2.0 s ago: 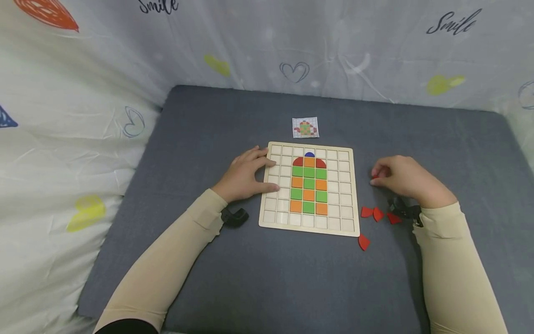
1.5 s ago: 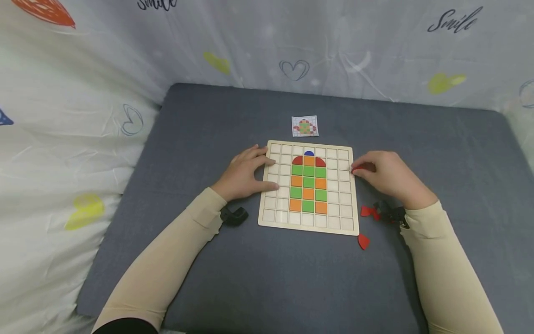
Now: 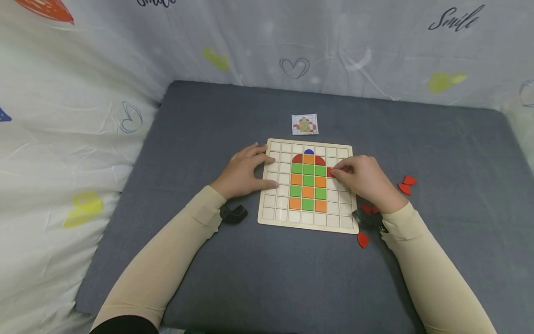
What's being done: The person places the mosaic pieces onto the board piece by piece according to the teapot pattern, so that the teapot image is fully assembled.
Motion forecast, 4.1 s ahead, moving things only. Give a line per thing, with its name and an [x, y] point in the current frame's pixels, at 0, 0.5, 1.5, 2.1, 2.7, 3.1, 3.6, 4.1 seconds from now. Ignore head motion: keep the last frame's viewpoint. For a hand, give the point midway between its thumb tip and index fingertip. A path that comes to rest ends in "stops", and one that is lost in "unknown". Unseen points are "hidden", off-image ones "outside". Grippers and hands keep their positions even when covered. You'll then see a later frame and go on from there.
red quarter-circle mosaic piece: [410, 180] [410, 180] [410, 180] [407, 177] [380, 172] [364, 169] [361, 167] [359, 168]
right hand: [330, 174] [354, 167] [414, 181] [407, 179] [379, 174] [369, 171] [359, 171] [357, 171]

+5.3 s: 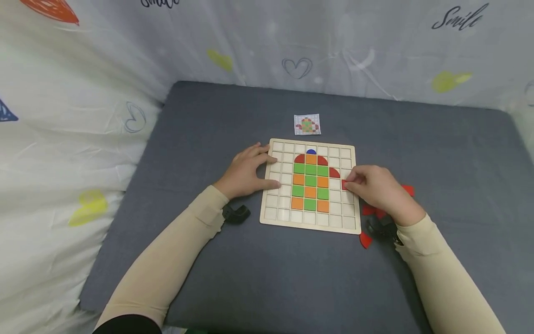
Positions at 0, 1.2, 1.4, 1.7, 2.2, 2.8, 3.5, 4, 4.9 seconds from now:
red quarter-circle mosaic piece: [368, 211] [370, 213] [366, 210] [360, 201] [347, 197] stops
right hand: [345, 187] [365, 218] [368, 214] [362, 204] [346, 197] [346, 199] [345, 199] [359, 205] [366, 239]

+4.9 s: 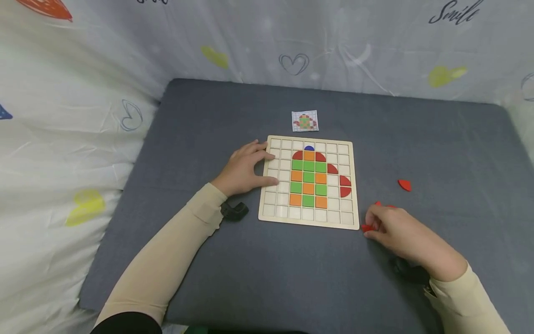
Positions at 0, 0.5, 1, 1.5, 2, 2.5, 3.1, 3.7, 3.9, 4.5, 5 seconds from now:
red quarter-circle mosaic piece: [367, 228] [354, 209] [337, 204] stops
red quarter-circle mosaic piece: [379, 210] [379, 210] [379, 210] [379, 210] [379, 210] [379, 210] [378, 208] [372, 205] [368, 199] [326, 173] [292, 169]
right hand: [364, 234] [348, 215] [335, 209] [330, 205] [328, 205] [355, 186] [377, 208] [374, 211] [371, 204] [323, 172] [291, 168]

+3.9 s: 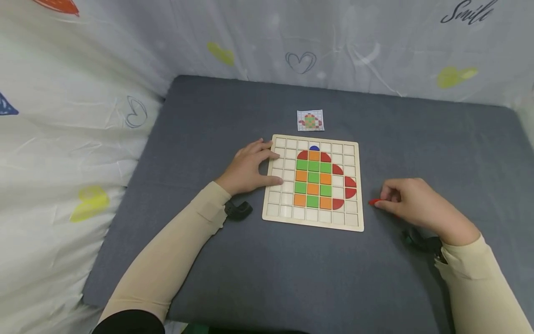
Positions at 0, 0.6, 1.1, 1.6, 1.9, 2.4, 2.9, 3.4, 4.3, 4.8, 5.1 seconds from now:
red quarter-circle mosaic piece: [374, 201] [331, 174] [297, 169] [291, 172] [288, 172] stops
right hand: [377, 206] [328, 173] [296, 168] [289, 172] [287, 176] [286, 179] [300, 178] [323, 171] [401, 177] [406, 186] [402, 184]

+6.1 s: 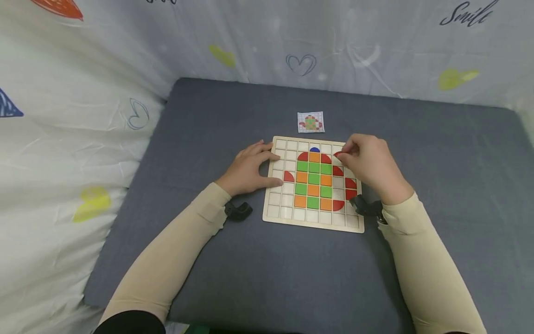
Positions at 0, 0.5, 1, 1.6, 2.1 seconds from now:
red quarter-circle mosaic piece: [340, 154] [304, 156] [281, 168] [278, 176] [278, 177]
right hand: [339, 158] [301, 158] [278, 170] [276, 177] [276, 177]

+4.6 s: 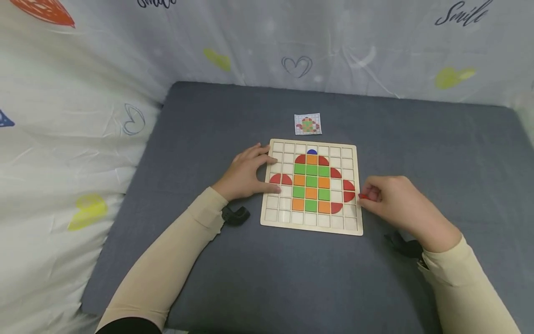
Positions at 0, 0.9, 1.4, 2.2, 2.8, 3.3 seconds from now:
red quarter-circle mosaic piece: [364, 196] [288, 188] stops
right hand: [359, 204] [287, 193] [280, 198] [287, 196] [305, 183] [310, 181]

